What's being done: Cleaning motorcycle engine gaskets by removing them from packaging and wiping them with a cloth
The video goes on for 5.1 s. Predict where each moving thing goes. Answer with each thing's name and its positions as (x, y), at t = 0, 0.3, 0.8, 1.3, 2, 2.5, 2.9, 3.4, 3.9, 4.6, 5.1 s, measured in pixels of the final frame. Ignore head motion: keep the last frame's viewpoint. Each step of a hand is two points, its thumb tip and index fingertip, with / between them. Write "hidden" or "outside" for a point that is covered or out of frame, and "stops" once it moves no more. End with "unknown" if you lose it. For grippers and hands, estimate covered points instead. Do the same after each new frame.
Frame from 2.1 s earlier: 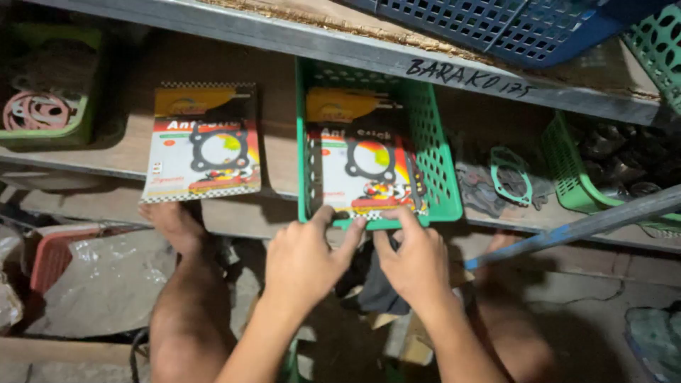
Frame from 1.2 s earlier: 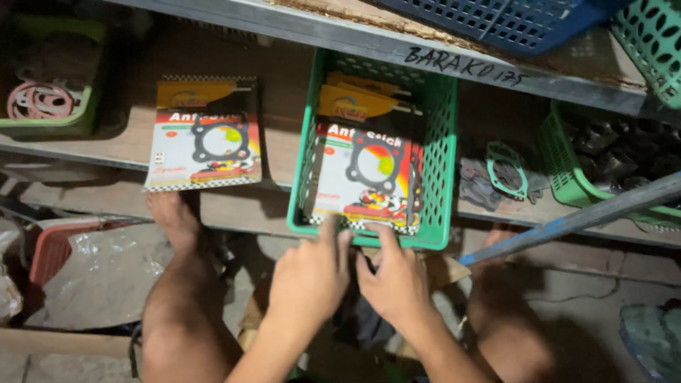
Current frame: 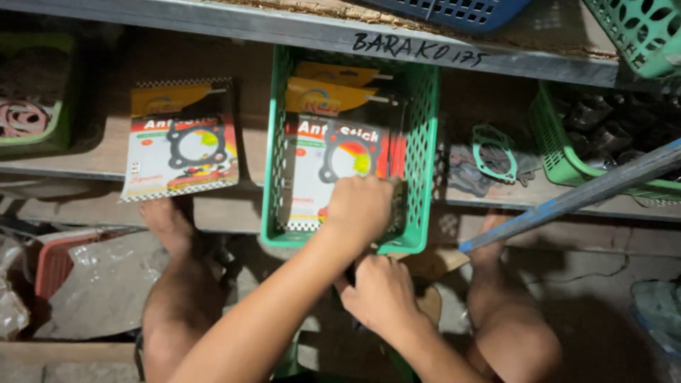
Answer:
dark gray cloth: (347, 306) (349, 303) (365, 306) (361, 249) (355, 261) stops
left hand: (384, 190)/(378, 191) (357, 219)/(350, 209) (352, 231)/(347, 213) (357, 264)/(338, 229) (360, 259)/(333, 244) stops
right hand: (341, 277)/(363, 275) (343, 271)/(369, 219) (369, 257)/(373, 209) (385, 221)/(395, 183) (359, 209)/(382, 174) (358, 202)/(385, 170) (366, 185)/(403, 159) (363, 189)/(401, 167) (365, 180)/(366, 155) (370, 159)/(372, 136) (381, 139)/(386, 141)

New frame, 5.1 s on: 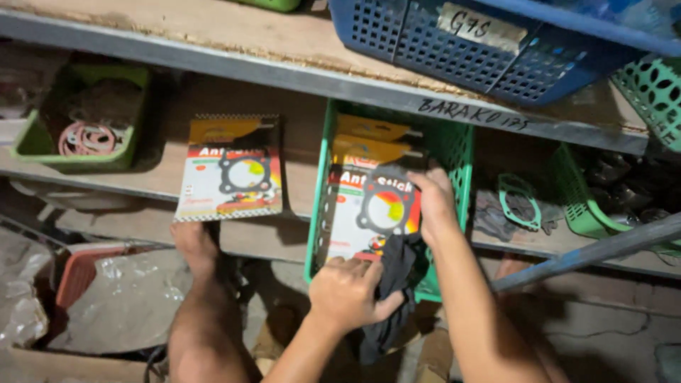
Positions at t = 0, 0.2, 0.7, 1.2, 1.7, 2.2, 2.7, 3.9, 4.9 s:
green plastic basket: (393, 196) (389, 195) (386, 194) (389, 194) (393, 185) (393, 172) (393, 157) stops
dark gray cloth: (393, 289) (392, 289) (386, 289) (384, 291) (394, 283) (409, 231) (397, 235) (273, 247) (483, 285)
yellow and white gasket package: (232, 167) (232, 167) (232, 167) (232, 167) (232, 167) (232, 167) (232, 167) (227, 152) (372, 216)
stack of yellow and white gasket packages: (375, 198) (371, 199) (368, 199) (371, 197) (375, 192) (373, 177) (371, 160) stops
left hand: (397, 288)/(374, 271) (393, 280)/(368, 268) (391, 281)/(367, 270) (391, 278)/(368, 266) (398, 262)/(373, 257) (411, 231)/(398, 175) (376, 232)/(382, 208) (192, 204)/(186, 205) (336, 241)/(341, 227)
right hand: (415, 177)/(419, 179) (409, 188)/(408, 171) (409, 230)/(412, 214) (407, 236)/(423, 214) (412, 273)/(413, 247) (405, 255)/(415, 225) (401, 247)/(409, 232) (284, 193)/(277, 197) (550, 247)/(528, 243)

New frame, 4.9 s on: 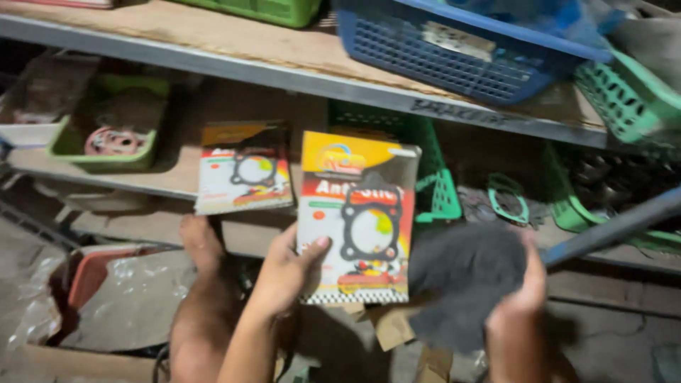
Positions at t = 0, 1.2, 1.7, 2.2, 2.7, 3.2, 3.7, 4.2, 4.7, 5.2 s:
dark gray cloth: (468, 279) (431, 224) (457, 213) (467, 214) (439, 232) (398, 265) (398, 256) (384, 252) (399, 276) (435, 249)
yellow and white gasket package: (356, 218) (424, 265) (419, 250) (413, 250) (411, 246) (415, 235) (421, 223) (393, 204) (376, 196) (402, 212)
left hand: (324, 244)/(328, 230) (385, 280)/(394, 258) (381, 273)/(390, 254) (373, 271)/(379, 250) (373, 265)/(380, 256) (337, 239)/(359, 252) (357, 242)/(377, 236) (347, 236)/(356, 219) (331, 229)/(338, 210) (353, 238)/(364, 221)
right hand: (528, 239)/(507, 236) (398, 251)/(401, 219) (424, 235)/(436, 205) (452, 233)/(468, 204) (413, 259)/(412, 227) (373, 300)/(364, 266) (377, 292)/(374, 255) (371, 293)/(371, 254) (391, 269)/(390, 247) (430, 248)/(440, 217)

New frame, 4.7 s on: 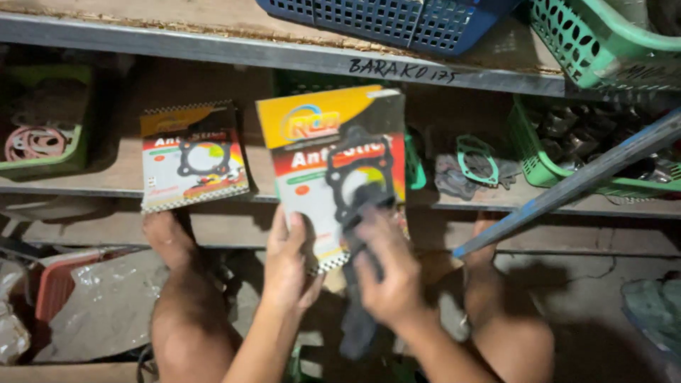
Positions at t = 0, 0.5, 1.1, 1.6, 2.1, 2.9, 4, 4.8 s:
dark gray cloth: (366, 261) (404, 231) (376, 225) (372, 233) (393, 226) (388, 234) (408, 226) (394, 227)
yellow and white gasket package: (336, 179) (365, 194) (383, 202) (397, 211) (408, 221) (410, 235) (380, 221) (377, 202)
left hand: (296, 216)/(304, 196) (319, 224)/(333, 206) (339, 230)/(348, 206) (345, 236)/(353, 214) (358, 245)/(367, 226) (358, 256)/(373, 238) (337, 247)/(350, 229) (336, 236)/(346, 215)
right hand: (358, 254)/(357, 232) (399, 230)/(409, 198) (354, 266)/(352, 228) (361, 261)/(359, 224) (382, 238)/(380, 203) (378, 247)/(378, 213) (396, 248)/(402, 213) (386, 244)/(390, 213)

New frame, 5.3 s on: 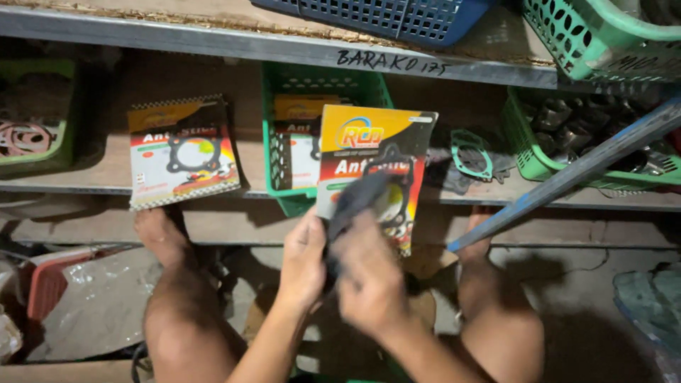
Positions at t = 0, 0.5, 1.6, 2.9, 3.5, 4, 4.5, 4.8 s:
dark gray cloth: (353, 218) (365, 235) (405, 271) (364, 244) (333, 241) (349, 231) (366, 225) (402, 236)
yellow and white gasket package: (371, 185) (342, 184) (355, 194) (356, 209) (349, 192) (361, 203) (397, 214) (399, 226)
left hand: (315, 220)/(336, 203) (281, 213)/(296, 197) (338, 230)/(315, 184) (321, 302)/(354, 254) (305, 236)/(336, 234) (323, 236)/(354, 229) (352, 284)/(364, 250) (369, 287)/(384, 259)
right hand: (349, 270)/(336, 239) (345, 268)/(340, 237) (414, 221)/(418, 242) (370, 277)/(358, 230) (331, 275)/(327, 237) (349, 282)/(342, 227) (358, 254)/(350, 237) (406, 215)/(406, 186)

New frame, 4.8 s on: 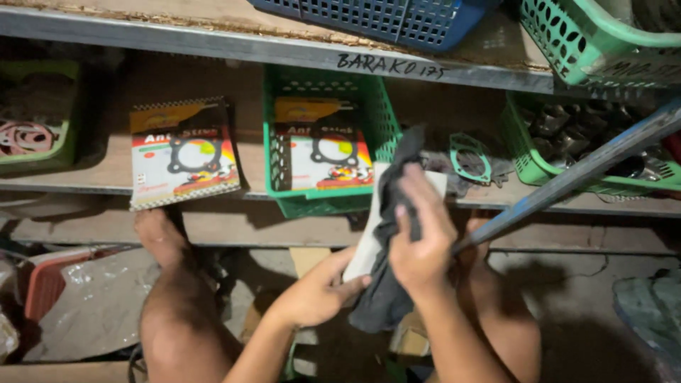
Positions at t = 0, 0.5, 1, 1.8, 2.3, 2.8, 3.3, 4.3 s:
dark gray cloth: (396, 232) (394, 235) (381, 220) (355, 239) (332, 239) (341, 237) (452, 210) (388, 210)
yellow and white gasket package: (394, 223) (393, 234) (374, 215) (366, 207) (363, 202) (337, 192) (365, 223) (330, 208)
left hand: (363, 285)/(379, 256) (361, 289)/(382, 267) (351, 281)/(362, 257) (318, 240)/(357, 239) (303, 238)/(334, 234) (316, 227)/(325, 220) (347, 233)/(343, 234) (304, 226)/(319, 224)
right hand: (400, 211)/(400, 182) (402, 205)/(403, 177) (375, 231)/(378, 198) (355, 251)/(348, 215) (331, 274)/(323, 240) (340, 273)/(332, 227) (475, 203)/(529, 190) (367, 229)/(382, 206)

